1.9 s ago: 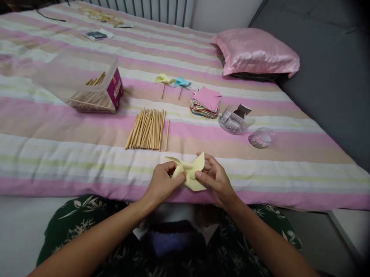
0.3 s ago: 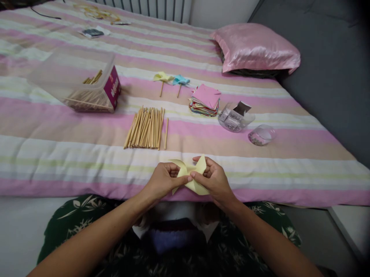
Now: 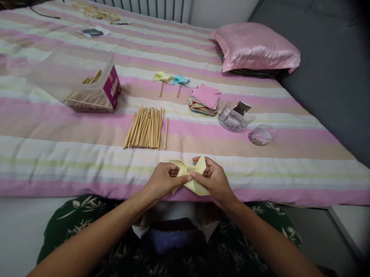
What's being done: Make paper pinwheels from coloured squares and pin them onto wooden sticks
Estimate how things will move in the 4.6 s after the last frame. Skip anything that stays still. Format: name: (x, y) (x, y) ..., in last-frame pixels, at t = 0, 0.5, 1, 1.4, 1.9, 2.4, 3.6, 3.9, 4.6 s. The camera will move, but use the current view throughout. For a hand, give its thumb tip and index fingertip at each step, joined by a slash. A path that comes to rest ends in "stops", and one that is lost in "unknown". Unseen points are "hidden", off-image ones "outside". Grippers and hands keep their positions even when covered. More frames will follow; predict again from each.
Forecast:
yellow paper pinwheel: (191, 174) (191, 173) (189, 170) (187, 167) (187, 168) (186, 168) (187, 168) (187, 169) (179, 161)
left hand: (195, 180)/(188, 179) (195, 179)/(189, 180) (192, 173)/(189, 172) (186, 166)/(182, 170) (188, 169)/(184, 172) (189, 169)/(183, 173) (189, 168)/(182, 176) (191, 170)/(179, 179) (181, 160)/(173, 165)
right hand: (190, 172)/(194, 161) (191, 172)/(194, 161) (192, 173)/(196, 160) (188, 179)/(193, 171) (187, 177)/(189, 169) (188, 175)/(192, 173) (191, 172)/(192, 176) (192, 173)/(192, 177) (228, 145)/(231, 138)

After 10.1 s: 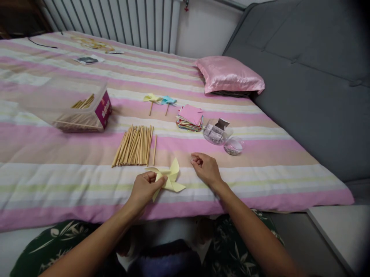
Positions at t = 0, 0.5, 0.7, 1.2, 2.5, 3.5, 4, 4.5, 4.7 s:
left hand: (169, 177)/(158, 185) (170, 176)/(158, 185) (170, 177)/(158, 185) (169, 176)/(158, 185) (172, 178)/(157, 190) stops
right hand: (194, 162)/(191, 156) (194, 161)/(191, 162) (195, 163)/(191, 161) (197, 163)/(193, 164) (173, 185)/(172, 183) stops

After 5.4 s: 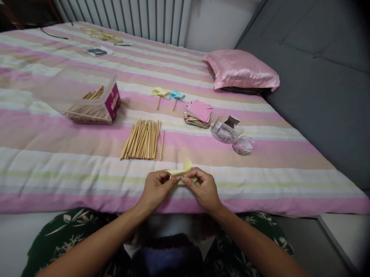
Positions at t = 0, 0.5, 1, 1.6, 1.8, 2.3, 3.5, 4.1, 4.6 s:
left hand: (182, 176)/(167, 189) (182, 177)/(171, 189) (182, 177)/(177, 188) (181, 179)/(182, 179) (183, 179)/(181, 176) (182, 179)/(179, 177) (180, 180)/(181, 181) (182, 178)/(178, 186) (185, 177)/(183, 181)

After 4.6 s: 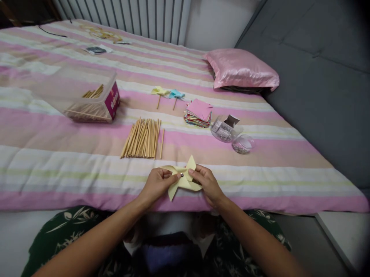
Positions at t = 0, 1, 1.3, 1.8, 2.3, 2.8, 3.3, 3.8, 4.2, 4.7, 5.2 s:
yellow paper pinwheel: (182, 176) (187, 173) (191, 170) (193, 169) (215, 167) (218, 172) (219, 173) (219, 171) (216, 168) (214, 159) (197, 151)
wooden stick: (162, 144) (162, 144) (162, 143) (172, 143) (196, 165) (201, 171) (203, 174) (203, 174) (202, 174) (199, 173) (189, 166)
metal thumbtack: (182, 175) (187, 173) hidden hidden hidden hidden hidden hidden hidden hidden (197, 150)
left hand: (184, 175)/(183, 179) (173, 158)/(169, 157) (167, 154)/(163, 153) (164, 159)/(163, 161) (182, 185)/(183, 186) (183, 187)/(183, 189) (184, 188)/(185, 190) (184, 189)/(184, 192) (183, 188)/(184, 190) (184, 188)/(185, 191) (186, 181)/(185, 181)
right hand: (187, 171)/(184, 172) (189, 174)/(186, 171) (192, 171)/(188, 168) (195, 169)/(191, 167) (219, 164)/(216, 160) (223, 168)/(220, 165) (225, 168)/(223, 167) (224, 169)/(221, 165) (219, 165)/(218, 153) (215, 160)/(215, 154) (214, 158)/(207, 149)

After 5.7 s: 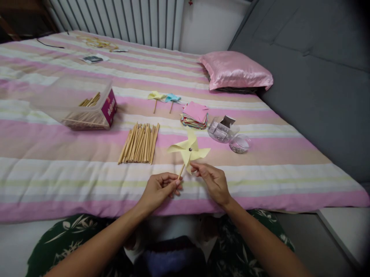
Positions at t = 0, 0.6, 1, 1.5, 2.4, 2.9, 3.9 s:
yellow paper pinwheel: (190, 150) (194, 153) (193, 152) (198, 157) (203, 161) stops
wooden stick: (183, 167) (186, 168) (186, 168) (189, 171) (192, 177) stops
metal thumbtack: (190, 149) (194, 153) (193, 152) (199, 157) hidden hidden hidden
left hand: (181, 181)/(182, 180) (182, 183)/(182, 183) (182, 182)/(182, 183) (183, 185)/(183, 185) (185, 189)/(186, 190) stops
right hand: (201, 169)/(191, 164) (210, 165)/(201, 155) (208, 168)/(198, 162) (215, 163)/(207, 152) (204, 164)/(203, 159) stops

